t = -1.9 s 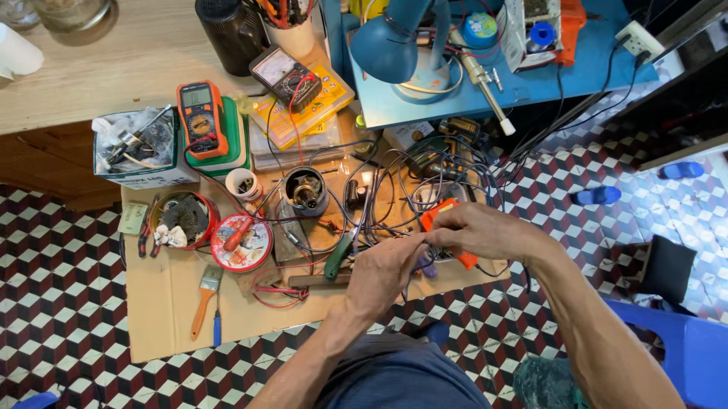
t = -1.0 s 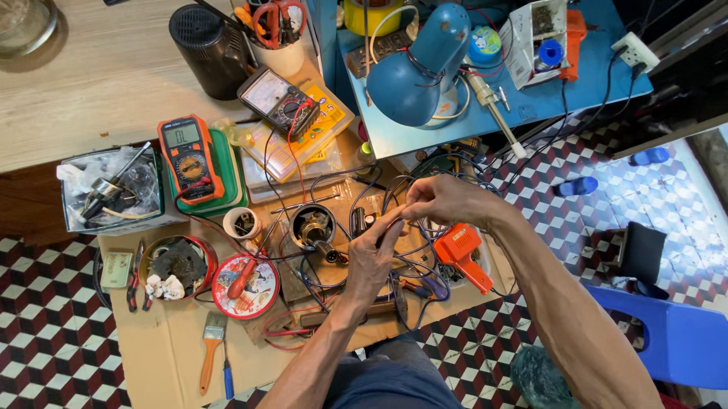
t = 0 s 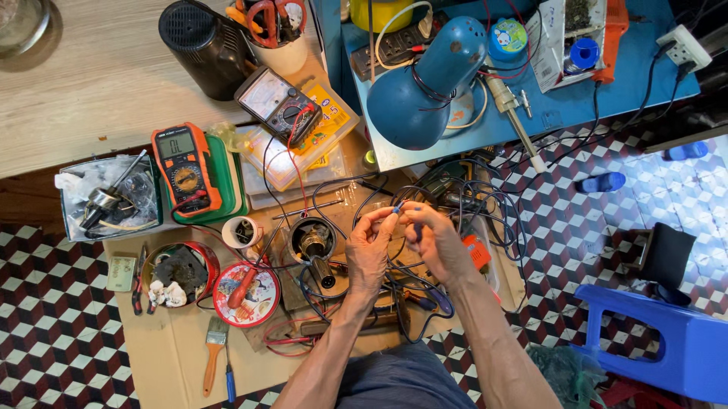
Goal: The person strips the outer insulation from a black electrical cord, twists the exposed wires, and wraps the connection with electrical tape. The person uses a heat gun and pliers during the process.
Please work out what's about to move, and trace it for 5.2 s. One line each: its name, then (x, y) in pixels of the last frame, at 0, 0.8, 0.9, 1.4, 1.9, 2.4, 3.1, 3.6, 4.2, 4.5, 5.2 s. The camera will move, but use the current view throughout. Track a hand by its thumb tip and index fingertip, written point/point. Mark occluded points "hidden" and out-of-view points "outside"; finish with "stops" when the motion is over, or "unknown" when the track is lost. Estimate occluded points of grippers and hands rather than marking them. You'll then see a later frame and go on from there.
blue ribbed connector sleeve: (400, 210) (417, 150) (418, 150) (428, 208) (431, 222) (430, 229) (422, 232) (422, 232) (419, 231) (420, 234) (413, 231)
long dark electrical cord: (400, 256) (389, 212) (387, 210) (401, 215) (410, 224) (413, 225) (393, 230) (394, 231) (390, 232) (389, 235) (372, 235)
left hand: (394, 217)/(394, 210) (380, 245)/(382, 240) (380, 247)/(382, 241) (388, 233)/(392, 222) (404, 236)/(407, 222) (411, 236)/(411, 223) (410, 236)/(414, 228) (407, 235)/(414, 228) (409, 237)/(415, 227) (413, 242)/(414, 230) (394, 233)/(397, 224)
right hand: (412, 213)/(406, 208) (399, 139)/(407, 143) (401, 141)/(409, 144) (430, 219)/(428, 204) (443, 227)/(437, 218) (444, 226)/(434, 224) (437, 231)/(434, 222) (438, 230)/(434, 228) (433, 234)/(430, 229) (433, 234)/(424, 228) (445, 233)/(435, 222)

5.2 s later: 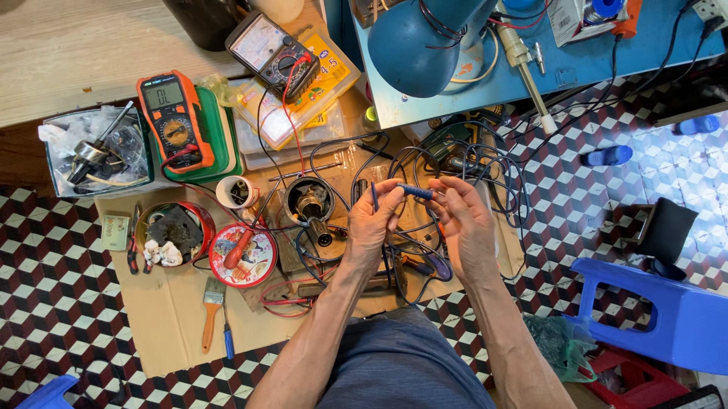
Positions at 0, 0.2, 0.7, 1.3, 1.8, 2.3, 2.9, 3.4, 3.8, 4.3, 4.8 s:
blue ribbed connector sleeve: (417, 192) (417, 194) (424, 203) (431, 201) (430, 200) (431, 201) (435, 200) (434, 205) (433, 206) (434, 200) (427, 206)
long dark electrical cord: (374, 195) (377, 202) (399, 216) (428, 253) (400, 223) (417, 227) (419, 229) (413, 228) (413, 231) (414, 230) (412, 249)
left hand: (398, 194)/(401, 185) (396, 193)/(400, 186) (406, 201)/(415, 201) (413, 208)/(425, 211) (410, 201)/(415, 192) (408, 200)/(424, 197) (423, 204)/(427, 193) (417, 200)/(421, 193) (414, 202)/(421, 197) (416, 206)/(423, 194) (407, 190)/(423, 189)
right hand: (451, 194)/(442, 183) (446, 202)/(441, 187) (423, 214)/(426, 200) (426, 208)/(432, 199) (445, 211)/(443, 196) (449, 210)/(441, 201) (452, 210)/(449, 201) (437, 220)/(441, 210) (438, 220)/(442, 210) (441, 218)/(443, 211) (439, 219)/(432, 216)

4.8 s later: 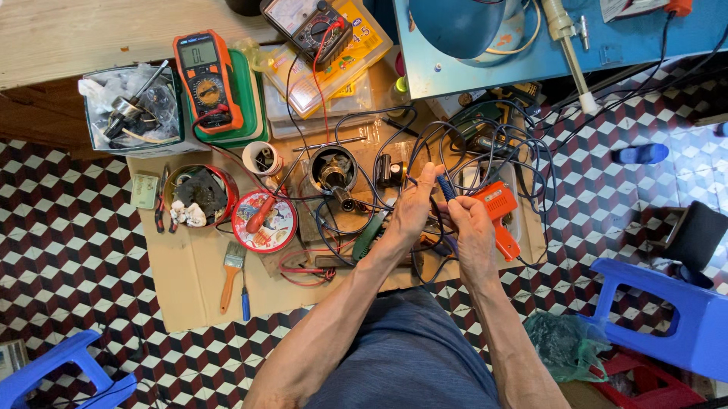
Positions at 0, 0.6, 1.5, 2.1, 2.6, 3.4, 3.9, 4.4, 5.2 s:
blue ribbed connector sleeve: (446, 187) (453, 189) (424, 160) (399, 195) (381, 226) (350, 249) (386, 206) (403, 229) (408, 255)
long dark electrical cord: (433, 210) (434, 207) (474, 184) (533, 160) (441, 210) (396, 211) stops
green-handled utility knife: (369, 235) (369, 235) (369, 235) (369, 235) (369, 235) (406, 259) (448, 285) (442, 224) (428, 253)
left hand: (427, 169)/(443, 171) (437, 192)/(438, 191) (419, 164)/(425, 156) (396, 192)/(393, 187) (376, 225)/(376, 216) (344, 246)/(350, 240) (380, 208)/(387, 201) (397, 222)/(402, 221) (312, 263)/(325, 273)
right hand: (458, 201)/(450, 198) (458, 205)/(464, 197) (492, 190)/(485, 184) (556, 154)/(544, 154) (421, 232)/(428, 246) (368, 262)/(370, 264) (449, 259)/(430, 247) (413, 229)/(415, 230) (414, 252)/(409, 249)

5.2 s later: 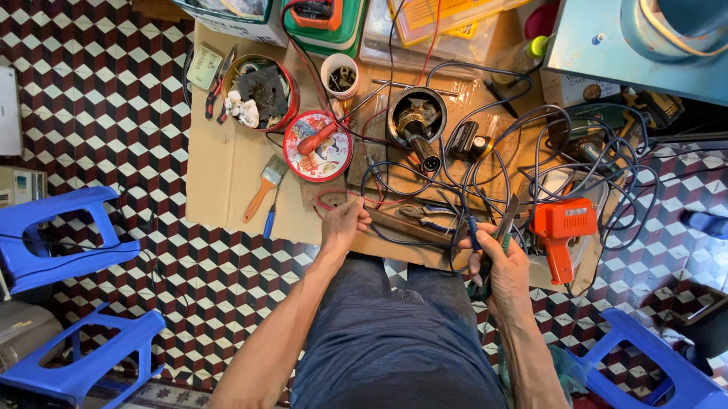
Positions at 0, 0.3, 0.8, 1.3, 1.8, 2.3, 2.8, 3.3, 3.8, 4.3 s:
blue ribbed connector sleeve: (473, 232) (477, 236) (460, 233) (451, 234) (451, 229) (495, 218) (549, 154) (540, 129) stops
green-handled utility knife: (498, 239) (505, 246) (491, 245) (480, 247) (481, 244) (532, 244) (572, 183) (562, 154) stops
silver metal audio plug: (370, 164) (370, 164) (370, 164) (370, 164) (363, 167) (415, 185) (526, 119) (529, 100) stops
left hand: (359, 199)/(366, 213) (359, 173)/(356, 167) (384, 187)/(368, 190) (382, 180)/(361, 180) (379, 181)/(373, 177) (437, 204)/(433, 182) (526, 134)/(528, 126) (506, 98)/(519, 105) (511, 96)/(523, 109) (514, 100)/(524, 112)
right hand: (483, 232)/(476, 227) (487, 237)/(481, 232) (469, 242)/(464, 235) (456, 244)/(451, 239) (459, 241)/(456, 235) (496, 232)/(488, 224) (554, 165)/(545, 158) (548, 143)/(539, 137) (546, 139)/(531, 139) (550, 138)/(532, 142)

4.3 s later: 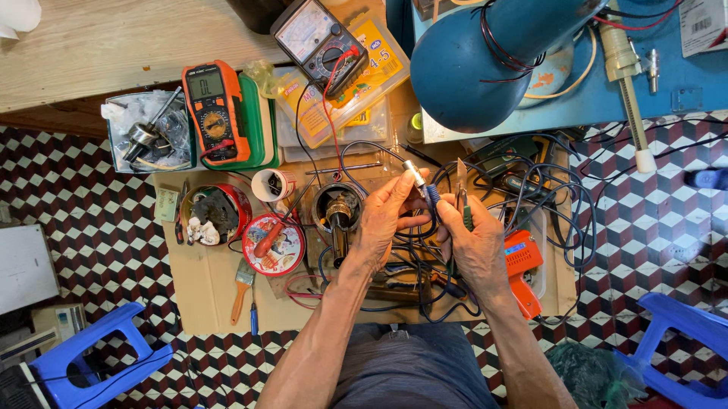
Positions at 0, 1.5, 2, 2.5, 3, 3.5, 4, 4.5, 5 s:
blue ribbed connector sleeve: (432, 198) (439, 203) (448, 217) (442, 199) (426, 177) (424, 177) (413, 183) (413, 185) (420, 183)
green-handled utility knife: (465, 208) (470, 216) (467, 242) (463, 228) (444, 194) (437, 201) stops
left hand: (405, 176)/(427, 175) (407, 197)/(423, 193) (383, 251)/(375, 234) (437, 205)/(447, 196) (424, 182)/(430, 170) (423, 181)/(430, 167) (423, 184)/(427, 165) (423, 186)/(427, 167) (420, 185)/(426, 171)
right hand: (444, 204)/(436, 207) (447, 211)/(437, 210) (461, 220)/(450, 219) (447, 212)/(438, 207) (449, 201)/(445, 173) (441, 206)/(441, 172) (441, 209)/(442, 173) (438, 210)/(440, 176) (440, 211)/(438, 178)

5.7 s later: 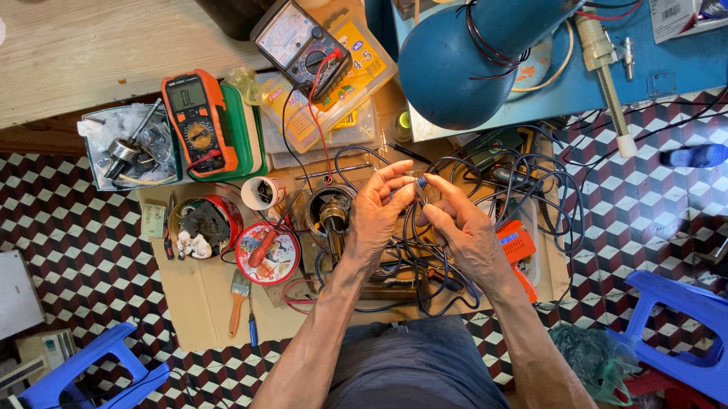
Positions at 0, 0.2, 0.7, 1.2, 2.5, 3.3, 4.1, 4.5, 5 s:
blue ribbed connector sleeve: (414, 185) (415, 186) (410, 189) (410, 190) (421, 167) (418, 168) (421, 168) (424, 169) (431, 173)
green-handled utility knife: (424, 202) (423, 200) (420, 200) (416, 199) (426, 179) (425, 180) (428, 182) (434, 185) (441, 187)
left hand: (413, 187)/(409, 164) (412, 187)/(406, 162) (412, 190)/(403, 164) (410, 195)/(405, 168) (413, 180)/(417, 163) (411, 179)/(416, 164) (411, 181)/(417, 166) (415, 183)/(420, 164) (421, 186)/(426, 170)
right hand: (429, 212)/(428, 177) (427, 211)/(426, 177) (423, 206)/(421, 183) (421, 203)/(421, 187) (426, 191)/(426, 165) (427, 190)/(424, 164) (426, 194)/(427, 163) (430, 195)/(431, 166) (433, 194)/(433, 172)

